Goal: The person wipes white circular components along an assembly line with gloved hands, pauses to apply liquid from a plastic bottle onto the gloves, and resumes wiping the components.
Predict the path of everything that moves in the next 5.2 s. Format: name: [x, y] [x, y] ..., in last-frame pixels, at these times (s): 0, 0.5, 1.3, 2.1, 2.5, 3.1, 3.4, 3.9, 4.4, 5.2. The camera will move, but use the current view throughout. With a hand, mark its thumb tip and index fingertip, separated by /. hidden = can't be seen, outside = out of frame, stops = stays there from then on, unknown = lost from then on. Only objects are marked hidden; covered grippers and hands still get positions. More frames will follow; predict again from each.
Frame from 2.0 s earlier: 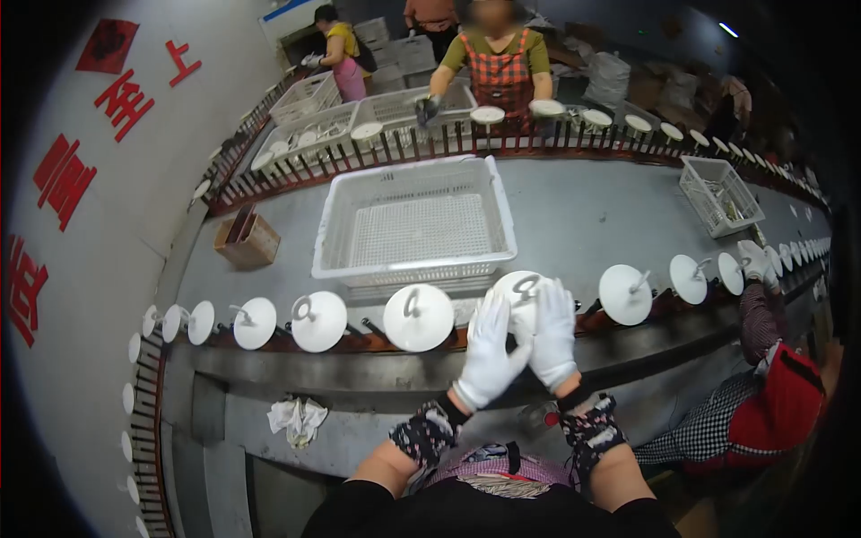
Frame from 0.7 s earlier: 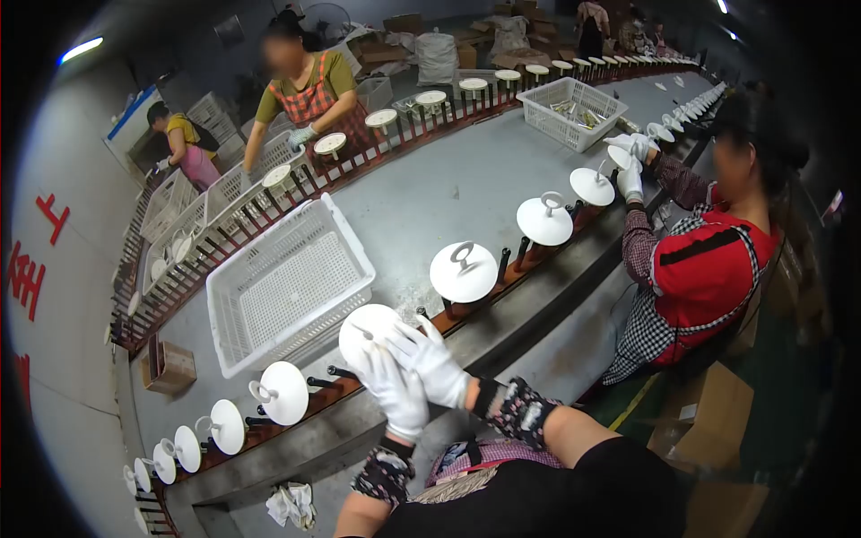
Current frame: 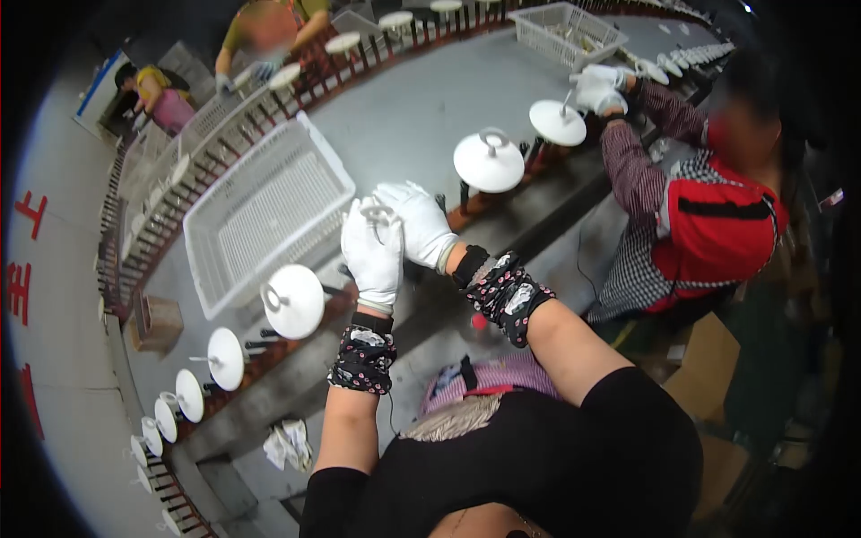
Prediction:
left hand: [398, 224]/[373, 202] [481, 170]/[450, 144] [508, 154]/[481, 134] [521, 203]/[497, 173] [480, 147]/[464, 143] [508, 182]/[484, 151] [474, 151]/[457, 141] [510, 239]/[495, 209] [486, 158]/[476, 152] [511, 165]/[496, 138]
right hand: [380, 228]/[376, 205] [449, 171]/[450, 152] [491, 153]/[487, 128] [507, 179]/[509, 152] [456, 150]/[450, 149] [492, 168]/[494, 143] [457, 167]/[451, 161] [496, 214]/[501, 181] [462, 173]/[460, 165] [493, 162]/[489, 145]

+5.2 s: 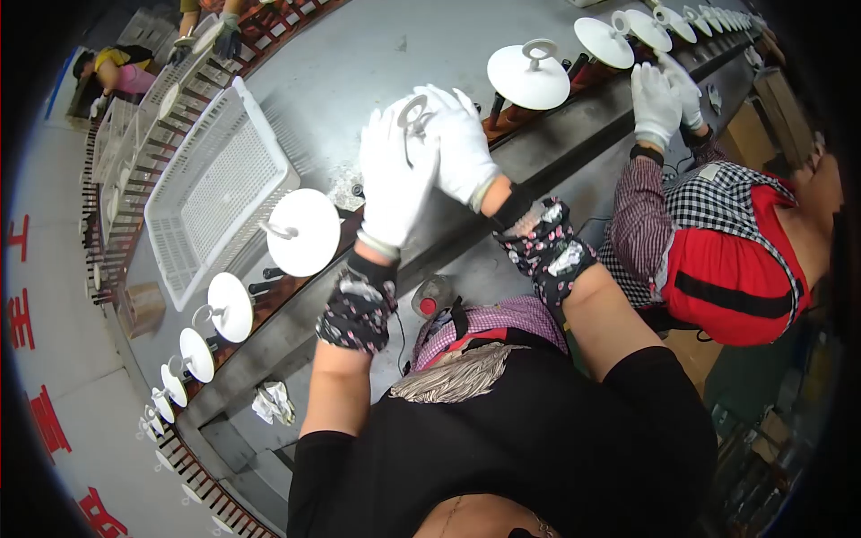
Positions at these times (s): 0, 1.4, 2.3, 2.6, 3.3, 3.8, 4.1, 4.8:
left hand: [433, 146]/[406, 109] [409, 147]/[383, 126] [404, 123]/[389, 108] [416, 174]/[388, 154] [411, 115]/[389, 97] [444, 176]/[421, 141] [442, 85]/[426, 76] [487, 75]/[461, 51]
right hand: [409, 141]/[407, 113] [387, 165]/[380, 149] [396, 131]/[398, 122] [406, 161]/[394, 139] [394, 127]/[393, 116] [429, 124]/[434, 92] [413, 89]/[412, 83] [457, 72]/[461, 51]

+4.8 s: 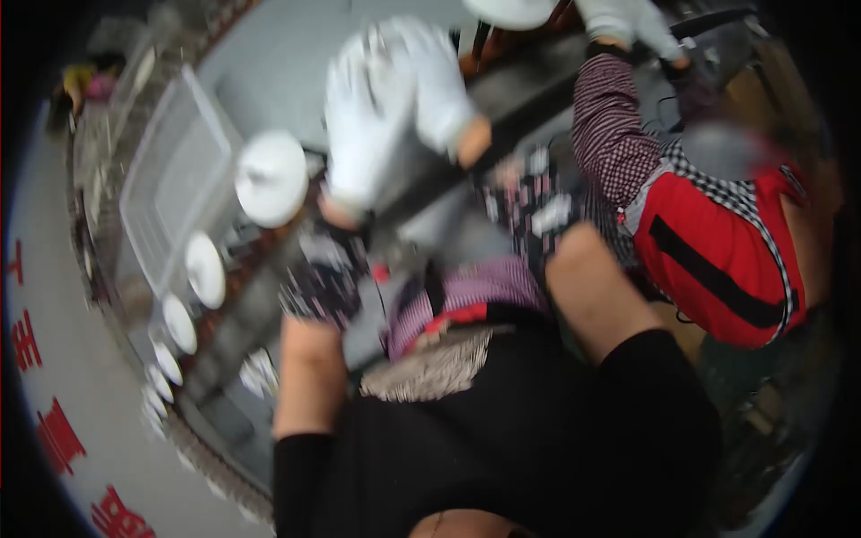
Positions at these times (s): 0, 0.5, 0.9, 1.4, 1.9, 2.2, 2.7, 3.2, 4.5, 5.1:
left hand: [412, 81]/[369, 46] [368, 57]/[358, 39] [423, 153]/[398, 114] [409, 19]/[384, 3] [347, 59]/[330, 46] [330, 101]/[289, 79] [420, 158]/[370, 122] [372, 73]/[342, 57] [512, 67]/[483, 33] outside
right hand: [374, 73]/[379, 39] [344, 75]/[341, 63] [409, 99]/[399, 64] [385, 28]/[387, 11] [321, 72]/[315, 71] [310, 98]/[304, 74] [388, 100]/[396, 57] [346, 87]/[337, 73] [495, 55]/[476, 27] outside

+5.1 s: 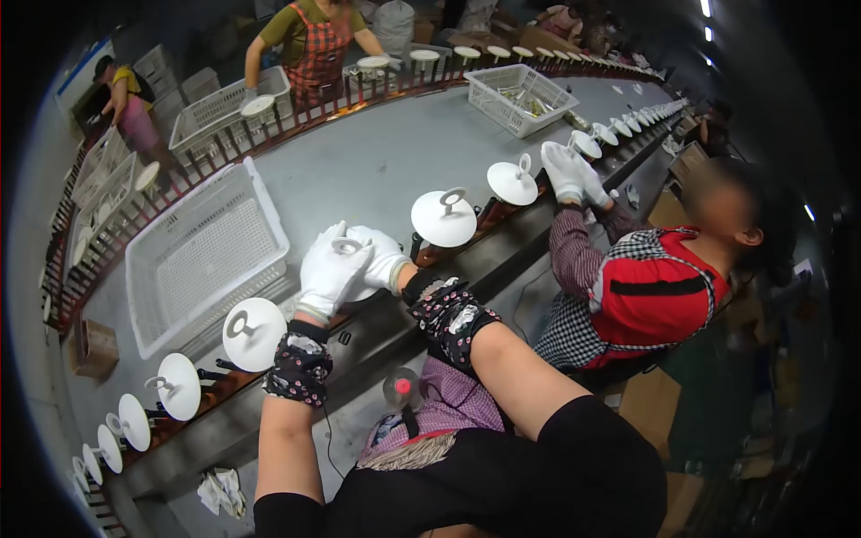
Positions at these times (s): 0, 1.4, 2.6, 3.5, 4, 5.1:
left hand: [367, 247]/[343, 226] [485, 253]/[472, 226] [489, 275]/[483, 244] [496, 250]/[483, 222] [484, 195]/[466, 180] [452, 210]/[441, 198]
right hand: [336, 255]/[336, 249] [472, 243]/[464, 216] [483, 212]/[490, 192] [480, 234]/[472, 210] [456, 190]/[448, 189] [446, 219]/[443, 213]

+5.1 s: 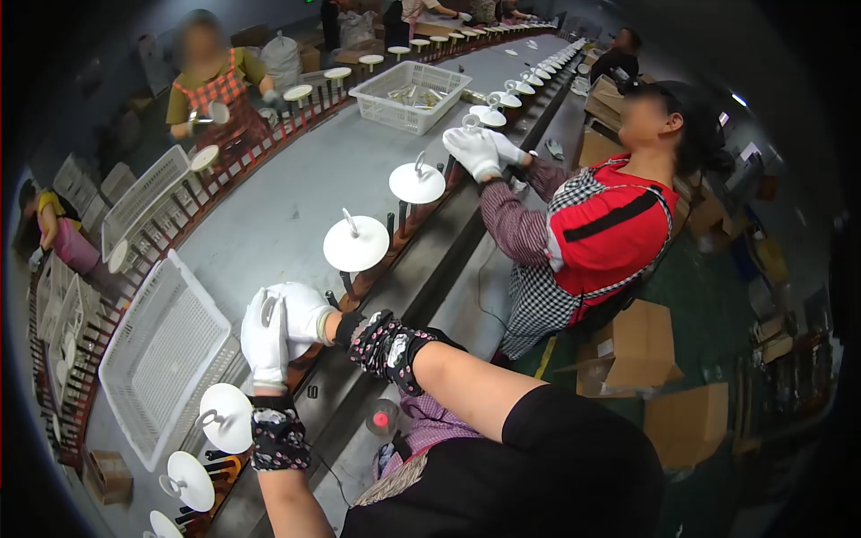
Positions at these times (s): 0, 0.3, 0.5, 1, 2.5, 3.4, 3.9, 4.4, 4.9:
left hand: [277, 305]/[264, 292] [295, 374]/[268, 354] [357, 392]/[322, 368] [290, 300]/[267, 289] [355, 387]/[333, 366] [255, 337]/[256, 327] [323, 352]/[287, 330] [286, 329]/[268, 317] [315, 292]/[288, 276]
right hand: [269, 322]/[268, 313] [287, 375]/[268, 347] [318, 342]/[314, 311] [270, 312]/[266, 305] [327, 326]/[319, 296] [268, 350]/[255, 333] [299, 330]/[290, 294] [279, 338]/[272, 326] [300, 295]/[294, 271]

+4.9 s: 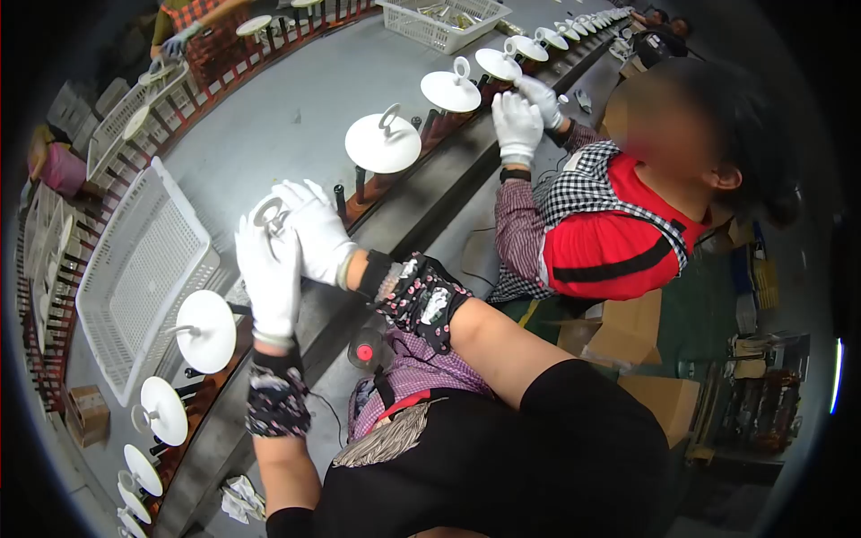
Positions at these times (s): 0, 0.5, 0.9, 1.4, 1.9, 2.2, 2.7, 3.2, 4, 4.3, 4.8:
left hand: [291, 237]/[262, 215] [282, 312]/[254, 297] [304, 224]/[277, 201] [275, 307]/[255, 286] [305, 216]/[281, 197] [273, 260]/[255, 245] [327, 292]/[288, 267] [268, 237]/[254, 233] [299, 207]/[284, 200] [270, 261]/[248, 241] [329, 268]/[292, 239]
right hand: [274, 237]/[271, 206] [276, 312]/[263, 283] [282, 228]/[282, 197] [277, 307]/[263, 279] [282, 220]/[280, 195] [265, 262]/[253, 243] [303, 237]/[315, 198] [258, 243]/[248, 229] [278, 223]/[275, 211] [263, 258]/[256, 236] [303, 218]/[309, 184]

